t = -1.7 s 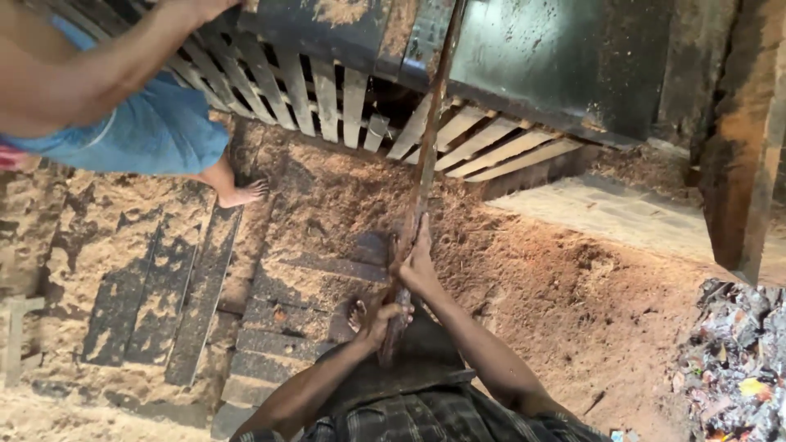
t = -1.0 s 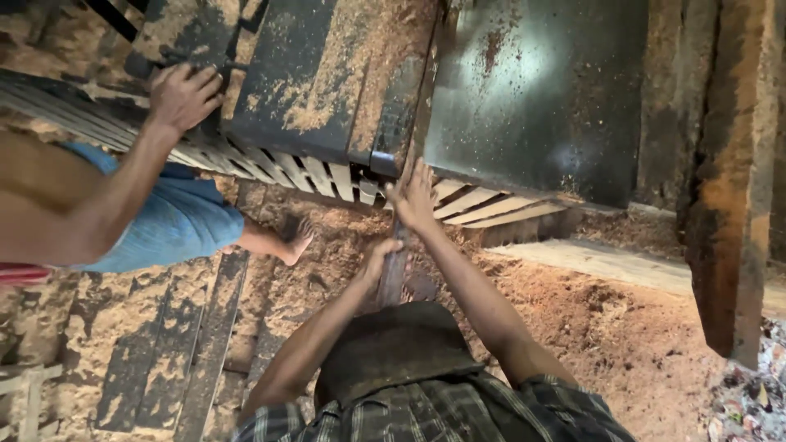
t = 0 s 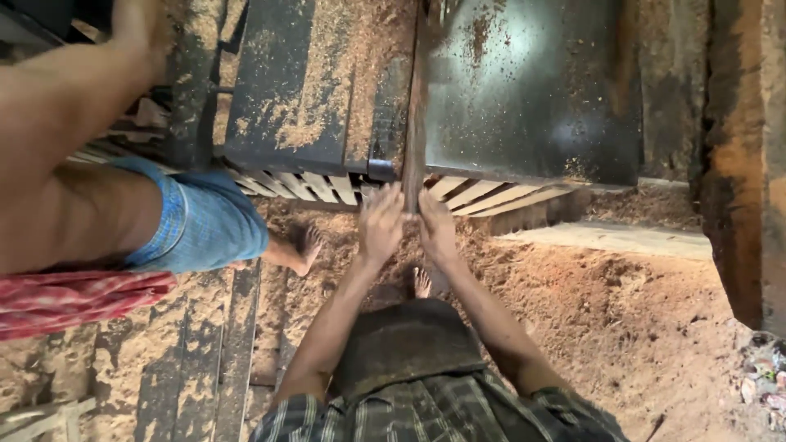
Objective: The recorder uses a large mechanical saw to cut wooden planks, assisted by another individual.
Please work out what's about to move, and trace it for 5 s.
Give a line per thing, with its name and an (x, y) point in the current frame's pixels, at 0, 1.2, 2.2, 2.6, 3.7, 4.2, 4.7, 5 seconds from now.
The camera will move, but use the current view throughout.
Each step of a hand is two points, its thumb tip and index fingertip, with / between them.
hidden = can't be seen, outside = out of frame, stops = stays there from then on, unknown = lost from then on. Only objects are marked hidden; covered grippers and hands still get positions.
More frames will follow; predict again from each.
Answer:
thin dark brown plank: (418, 98) (409, 53) hidden hidden hidden hidden hidden hidden
narrow plank with mottled bark edge: (621, 55) (552, 66) (413, 263) (411, 269) (446, 157) (439, 253) (408, 259) (409, 242)
left hand: (404, 209)/(402, 194) (418, 236)/(403, 206) outside/(401, 438) outside/(398, 435) (471, 266)/(469, 266) (467, 413)/(462, 398) outside/(399, 432) (399, 437)/(402, 423)
right hand: (415, 214)/(417, 190) (548, 116)/(553, 115) (390, 346)/(420, 297) (388, 345)/(415, 294) (444, 152)/(460, 122) (437, 280)/(453, 230) (389, 328)/(416, 276) (388, 313)/(418, 264)

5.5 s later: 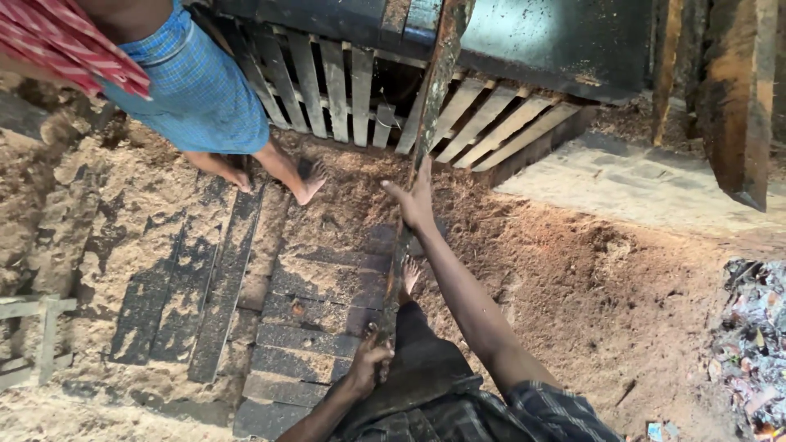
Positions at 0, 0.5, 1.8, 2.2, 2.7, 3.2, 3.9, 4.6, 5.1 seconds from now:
narrow plank with mottled bark edge: (421, 160) (425, 155) (423, 125) (424, 99) (427, 84) (432, 61) hidden hidden hidden
thin orange wavy-edged wood strip: (667, 68) (667, 68) (667, 68) (667, 68) (667, 68) (709, 68) (564, 98) (439, 280) (413, 234)
left hand: (388, 350)/(388, 349) (390, 347)/(389, 340) (385, 310)/(386, 306) (382, 288)/(384, 282) (381, 257)/(385, 252) (401, 195)/(400, 190) (470, 197)/(453, 183) unknown
right hand: (388, 184)/(433, 154) (397, 182)/(432, 137) (401, 126)/(436, 100) (399, 100)/(437, 78) (430, 81)/(457, 62) (649, 175)/(663, 181) (425, 252)/(422, 250) (422, 277)/(452, 254) (429, 158)/(438, 143)

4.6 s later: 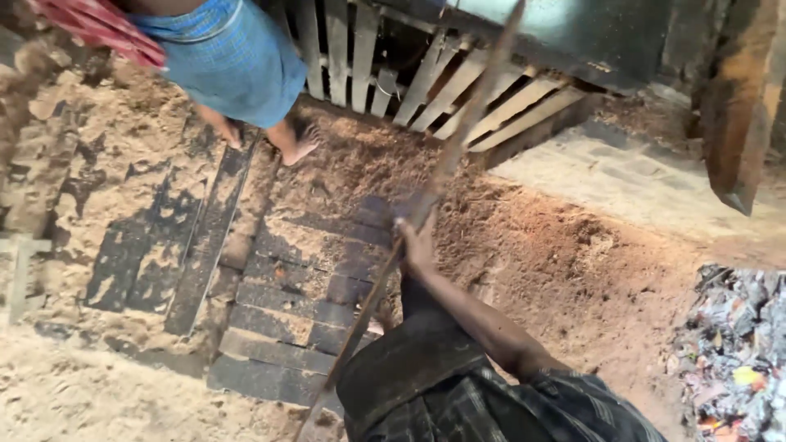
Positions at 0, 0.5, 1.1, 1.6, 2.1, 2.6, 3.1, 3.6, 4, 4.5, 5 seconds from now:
thin orange wavy-edged wood strip: (418, 215) (393, 175) (400, 70) (417, 26) outside hidden hidden hidden hidden hidden hidden
thick orange-brown timber beam: (743, 98) (743, 98) (743, 98) (745, 112) (696, 36) (649, 30) (575, 95) (443, 253) (400, 321) (343, 390) (326, 382)
right hand: (402, 222)/(433, 205) (417, 104)/(428, 92) (444, 51)/(466, 36) (711, 267)/(682, 248) (572, 165)/(602, 168) (527, 162)/(566, 137) (503, 185)/(522, 151) (441, 246)/(453, 227) (398, 327)/(391, 314) (357, 380)/(370, 346) (366, 333)/(356, 325)

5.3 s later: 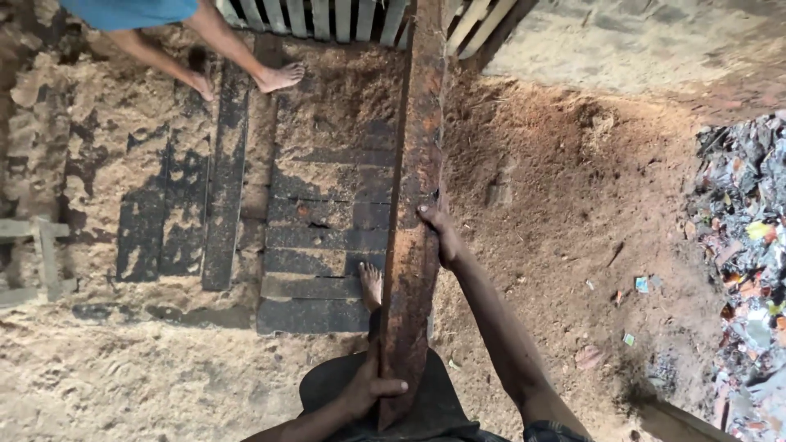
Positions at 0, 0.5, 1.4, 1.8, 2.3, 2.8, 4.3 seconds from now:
thick orange-brown timber beam: (416, 203) (418, 180) (418, 152) (421, 133) (423, 102) (422, 89) outside
left hand: (402, 387)/(390, 327) (400, 373)/(392, 309) (398, 346)/(383, 280) (400, 324)/(394, 269) (401, 287)/(393, 242) (401, 273)/(395, 226) (396, 185)/(390, 149)
right hand: (421, 212)/(435, 197) (421, 196)/(442, 172) (418, 171)/(443, 146) (420, 148)/(445, 124) (424, 114)/(447, 92) (425, 97)/(443, 73) (430, 1)/outside

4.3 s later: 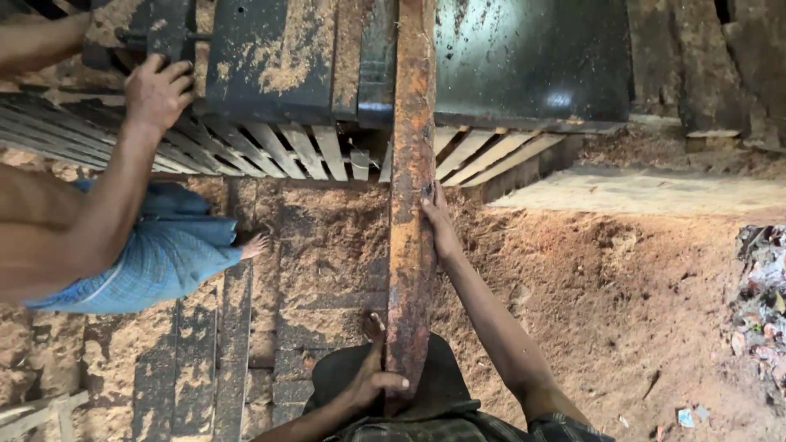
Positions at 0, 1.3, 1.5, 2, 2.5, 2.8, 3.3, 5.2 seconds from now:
thick orange-brown timber beam: (413, 190) (416, 129) (413, 119) (412, 89) (382, 104) (380, 88) hidden hidden
left hand: (402, 384)/(395, 325) (418, 322)/(389, 256) (421, 310)/(381, 235) (415, 249)/(381, 174) (390, 226)/(362, 155) (378, 189)/(349, 152) (532, 275)/(532, 244) outside
right hand: (421, 203)/(437, 178) (410, 249)/(437, 212) (409, 229)/(436, 196) (405, 173)/(433, 145) (398, 183)/(410, 164) (574, 273)/(600, 264) outside (404, 362)/(436, 318)

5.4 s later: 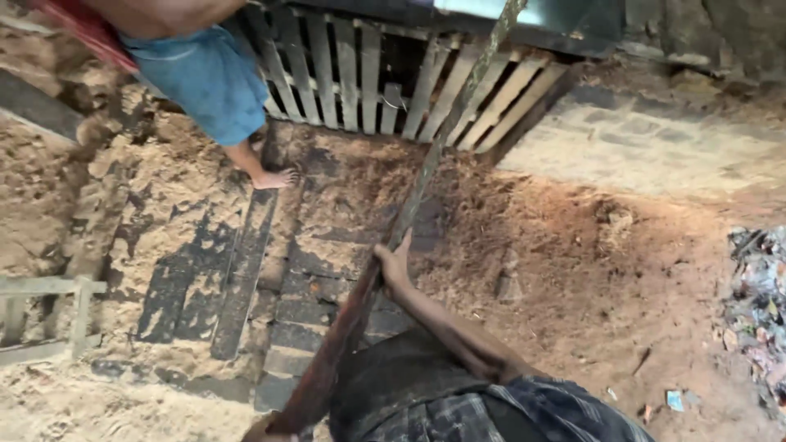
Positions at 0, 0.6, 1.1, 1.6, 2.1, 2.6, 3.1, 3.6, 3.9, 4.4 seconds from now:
dark reddish bark-covered slab: (399, 227) (329, 96) (339, 69) (402, 151) (398, 135) (401, 77) (410, 21) outside outside outside
right hand: (376, 246)/(408, 223) (342, 35)/(401, 33) (348, 27)/(390, 9) (393, 141)/(427, 104) (394, 94)/(410, 65) (393, 101)/(418, 78) (404, 174)/(410, 101) (426, 101)/(437, 34) outside (558, 17)/(562, 5)

